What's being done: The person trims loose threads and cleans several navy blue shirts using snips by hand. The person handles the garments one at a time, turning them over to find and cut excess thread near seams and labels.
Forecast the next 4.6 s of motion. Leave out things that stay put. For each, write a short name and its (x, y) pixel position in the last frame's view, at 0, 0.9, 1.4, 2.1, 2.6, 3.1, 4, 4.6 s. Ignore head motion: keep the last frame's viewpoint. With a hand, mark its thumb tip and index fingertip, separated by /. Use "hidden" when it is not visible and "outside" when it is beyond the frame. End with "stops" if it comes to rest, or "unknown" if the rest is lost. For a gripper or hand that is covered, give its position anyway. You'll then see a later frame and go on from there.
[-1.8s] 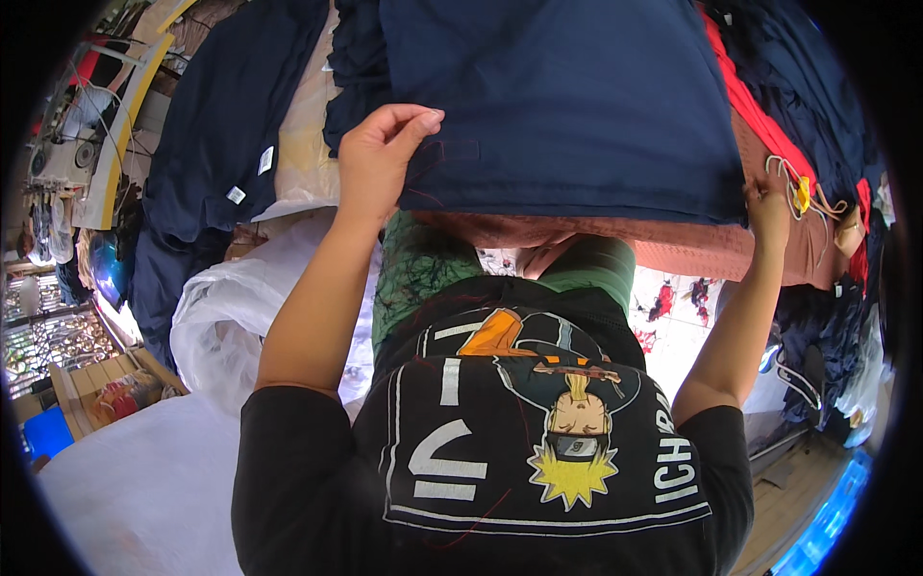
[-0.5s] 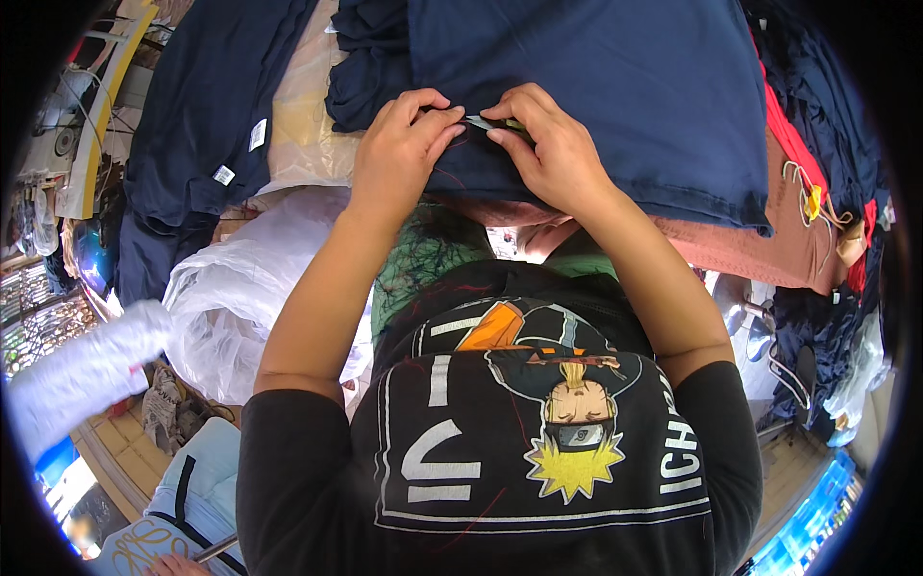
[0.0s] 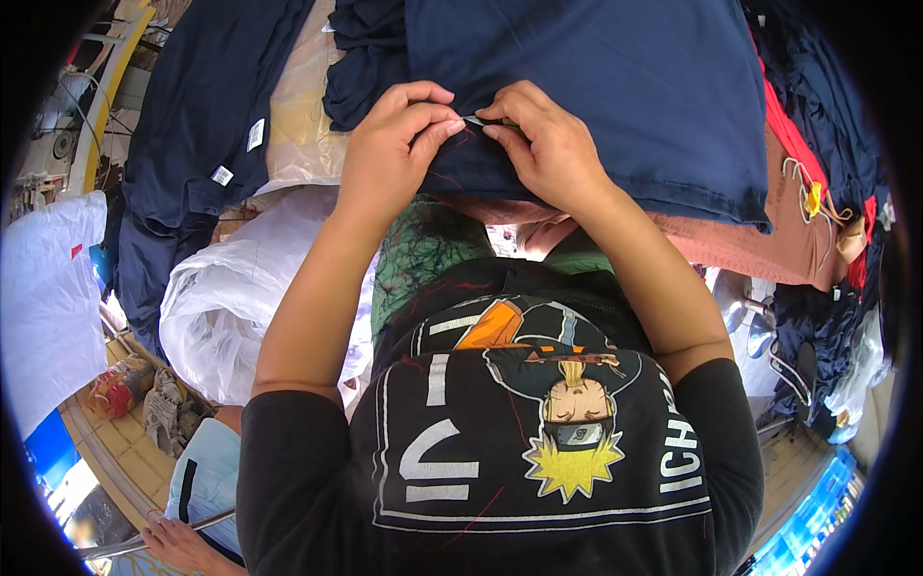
navy blue shirt: (584, 84) (595, 87) (593, 89) (605, 77) (619, 82) (626, 71) (613, 75) (616, 78)
yellow-handled thread snips: (490, 122) (500, 122) (520, 145) (552, 168) (684, 107) (590, 130) (557, 126) (560, 133)
left hand: (452, 129)/(449, 113) (370, 205)/(359, 194) (379, 213)/(372, 200) (455, 160)/(470, 132) (467, 106)/(464, 109) (521, 138)/(522, 117) (520, 136)/(516, 123) (514, 122)/(505, 119)
right hand: (492, 128)/(493, 113) (501, 129)/(503, 113) (510, 156)/(510, 132) (566, 168)/(558, 138) (653, 103)/(659, 117) (569, 143)/(582, 116) (554, 129)/(561, 117) (553, 140)/(556, 127)

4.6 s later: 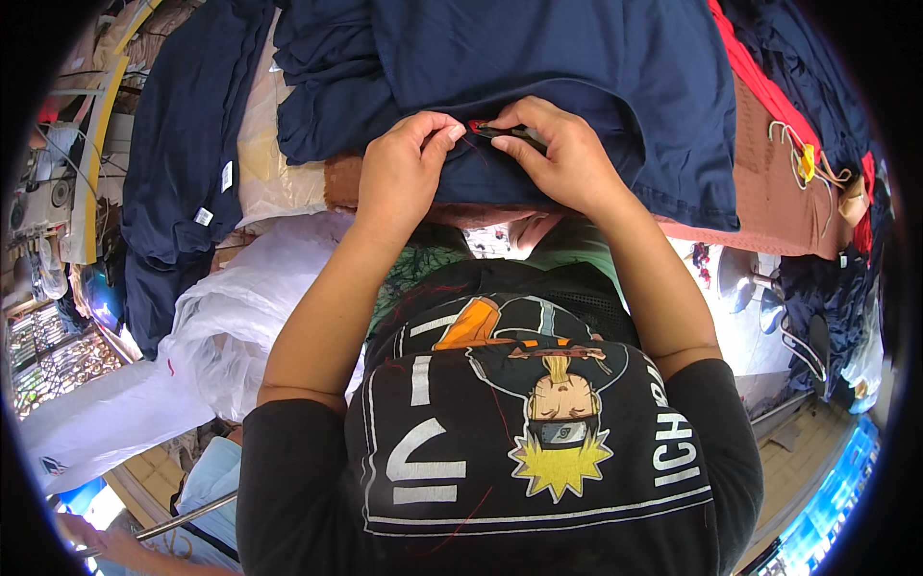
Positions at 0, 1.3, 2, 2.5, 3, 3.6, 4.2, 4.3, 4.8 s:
navy blue shirt: (555, 65) (581, 85) (584, 96) (588, 92) (585, 96) (583, 101) (590, 102) stops
yellow-handled thread snips: (505, 132) (659, 164) (655, 166) (624, 195) (629, 186) (582, 162) (567, 184) (565, 185) (560, 181)
left hand: (457, 129)/(451, 127) (496, 167)/(488, 139) (433, 214)/(428, 201) (521, 169)/(517, 145) (503, 183)/(505, 176) (507, 239)/(495, 231) (516, 184)/(513, 172) (518, 177)/(510, 167) (514, 173)/(498, 178)
right hand: (498, 141)/(500, 126) (637, 152)/(644, 137) (635, 152)/(640, 139) (617, 191)/(614, 174) (605, 194)/(614, 170) (571, 173)/(575, 156) (557, 194)/(562, 185) (556, 197)/(561, 186) (560, 185)/(566, 165)

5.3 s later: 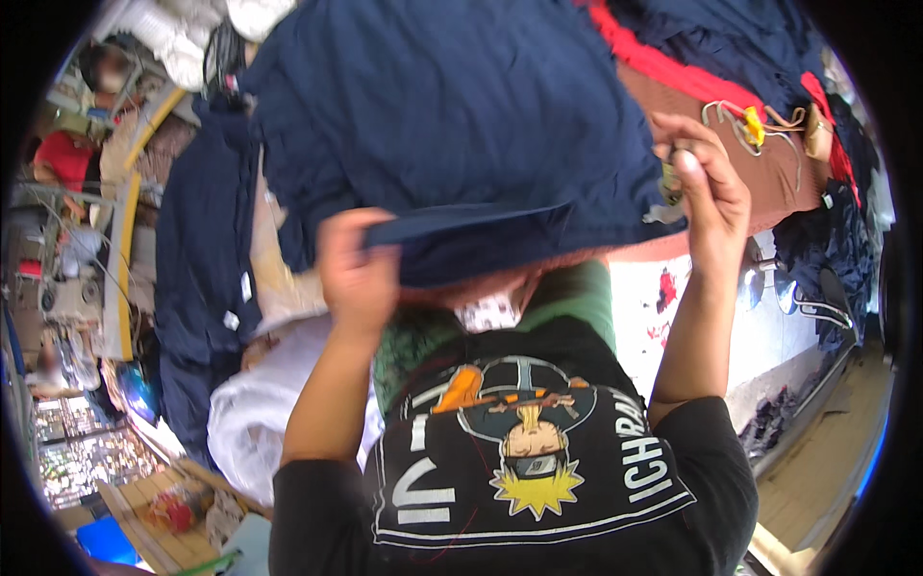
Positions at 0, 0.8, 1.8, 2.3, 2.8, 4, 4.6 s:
navy blue shirt: (454, 122) (399, 77) (430, 124) (426, 138) (418, 135) (410, 120) (404, 131)
yellow-handled thread snips: (672, 176) (586, 8) (599, 187) (598, 190) (582, 178) (545, 382) (599, 188)
left hand: (372, 243)/(366, 219) (420, 250)/(404, 222) (397, 176)/(399, 163) (520, 188)/(543, 147) (518, 186)/(542, 141) (543, 164)/(535, 158) (551, 159)/(534, 163)
right hand: (685, 157)/(674, 149) outside/(559, 3) (574, 200)/(575, 173) (571, 190)/(573, 187) (557, 182)/(561, 184) (563, 385)/(540, 363) (590, 197)/(588, 177)

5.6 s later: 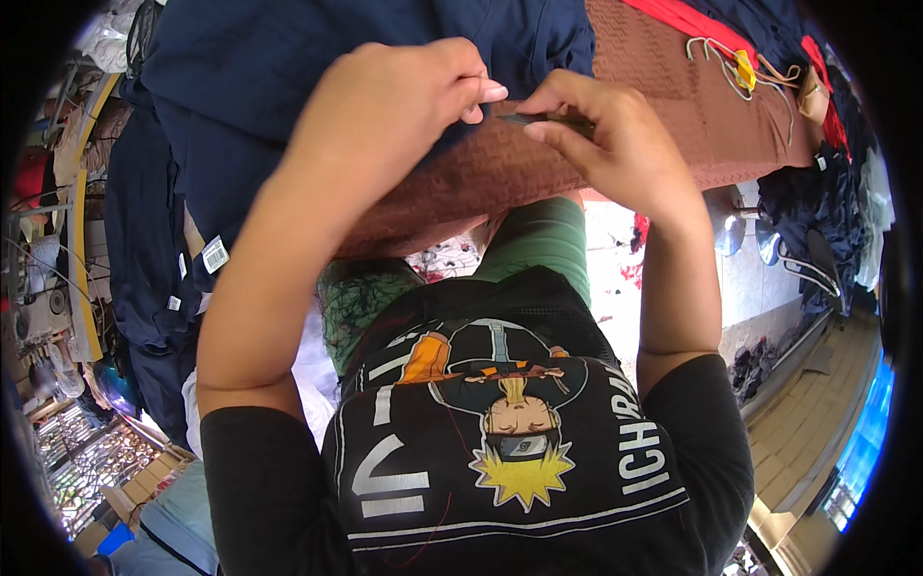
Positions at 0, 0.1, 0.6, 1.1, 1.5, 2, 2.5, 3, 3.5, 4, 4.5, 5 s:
navy blue shirt: (281, 79) (268, 45) (268, 45) (309, 87) (284, 74) (317, 78) (318, 82) (319, 88) (317, 92) (316, 90) (342, 48) (312, 80)
yellow-handled thread snips: (548, 121) (574, 114) (578, 107) (555, 116) (554, 123) (539, 139) (511, 104) (545, 122) (496, 137) (493, 129) (516, 128) (547, 80)
left hand: (484, 99)/(465, 99) (465, 108)/(446, 113) (316, 269)/(351, 238) (470, 132)/(494, 95) (455, 107)/(474, 83) (478, 140)/(475, 129) (467, 135)/(458, 130) (447, 114)/(452, 117) (456, 118)/(452, 115) (457, 117)/(454, 116) (338, 111)/(359, 95) (479, 141)/(446, 104)
right hand: (541, 128)/(540, 106) (557, 124)/(557, 102) (554, 117)/(553, 84) (519, 118)/(523, 107) (509, 122)/(519, 120) (501, 137)/(510, 135) (470, 110)/(481, 134) (498, 120)/(509, 107) (507, 150)/(524, 141) (495, 140)/(517, 130) (513, 130)/(497, 106) (490, 87)/(492, 62)

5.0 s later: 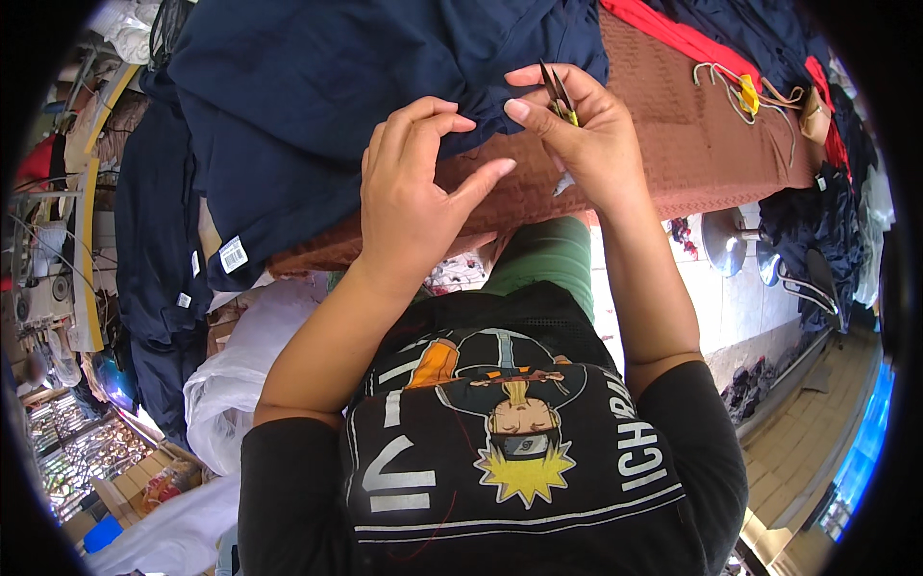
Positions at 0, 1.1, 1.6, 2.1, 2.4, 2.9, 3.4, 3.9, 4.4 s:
navy blue shirt: (339, 94) (336, 90) (335, 91) (328, 91) (323, 96) (324, 103) (327, 107) (328, 110) (334, 132)
yellow-handled thread snips: (562, 105) (541, 126) (554, 125) (551, 121) (553, 128) (536, 142) (608, 127) (566, 150) (508, 209)
left hand: (496, 162)/(467, 125) (474, 116)/(470, 107) (492, 126)/(489, 98) (478, 129)/(472, 130) (478, 123)/(480, 127) (483, 131)/(480, 129) (421, 151)/(424, 157) (443, 155)/(439, 144) (449, 218)/(449, 208)
right hand: (510, 110)/(511, 86) (494, 139)/(492, 115) (512, 121)/(512, 100) (523, 134)/(533, 97) (541, 139)/(550, 118) (525, 147)/(535, 130) (579, 134)/(590, 109) (536, 161)/(545, 119) (495, 216)/(496, 192)

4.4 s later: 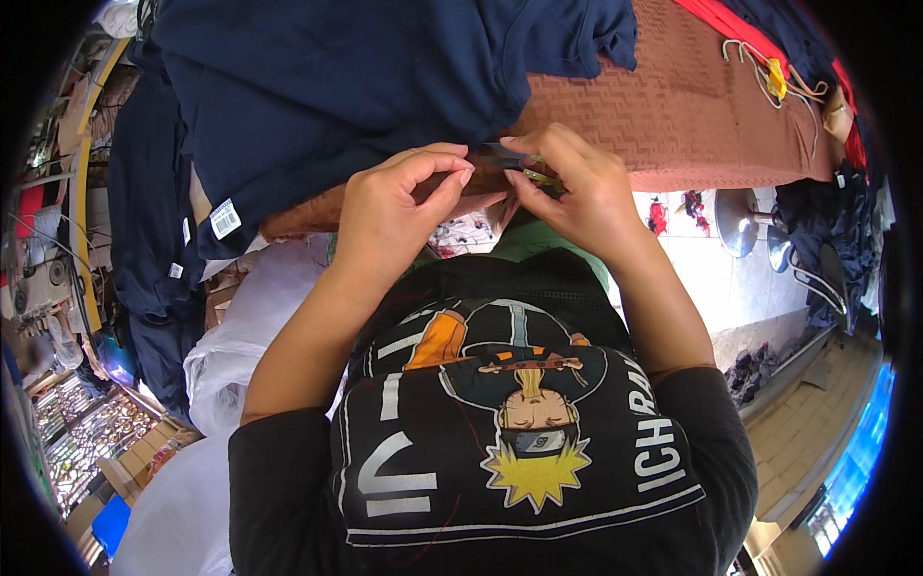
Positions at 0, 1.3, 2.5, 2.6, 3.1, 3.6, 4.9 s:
navy blue shirt: (332, 79) outside (348, 19) (352, 13) outside outside (411, 23)
yellow-handled thread snips: (528, 167) (552, 47) (635, 80) (636, 84) outside hidden (678, 11)
left hand: (461, 175)/(462, 164) (482, 47)/(507, 42) (535, 116)/(529, 76) (524, 128)/(526, 98) unknown
right hand: (513, 174)/(515, 148) (520, 45)/(518, 65) (595, 42)/(589, 88) (584, 64)/(584, 107) outside/(564, 1) unknown

